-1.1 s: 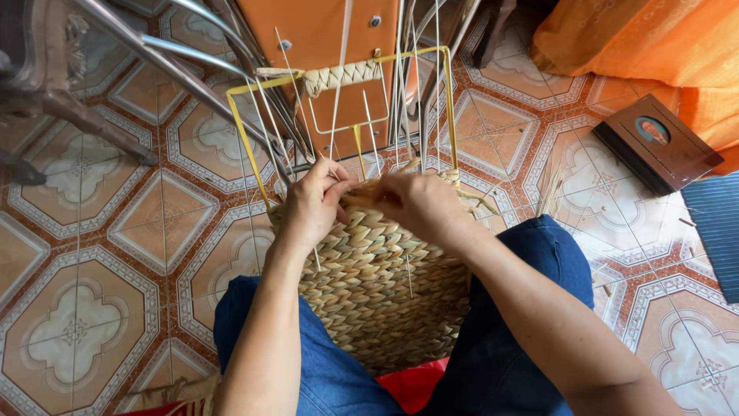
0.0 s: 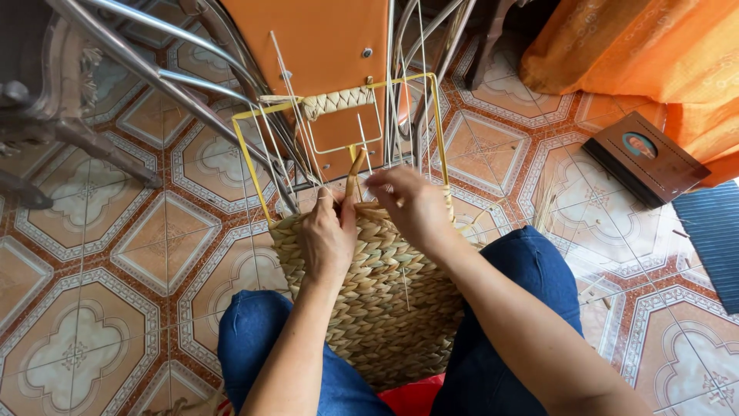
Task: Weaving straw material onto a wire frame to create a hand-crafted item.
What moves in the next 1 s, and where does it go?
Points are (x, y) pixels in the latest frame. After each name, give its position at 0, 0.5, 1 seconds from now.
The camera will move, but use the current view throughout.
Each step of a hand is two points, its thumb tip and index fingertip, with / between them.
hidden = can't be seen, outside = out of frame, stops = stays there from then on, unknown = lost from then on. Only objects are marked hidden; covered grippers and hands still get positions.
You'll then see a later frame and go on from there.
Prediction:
tan straw weaving strand: (351, 185) (366, 204) (374, 209)
left hand: (348, 196)/(342, 202) (355, 190)/(353, 187) (356, 196)/(359, 195)
right hand: (378, 182)/(377, 179) (377, 185)/(373, 168) (388, 188)/(393, 182)

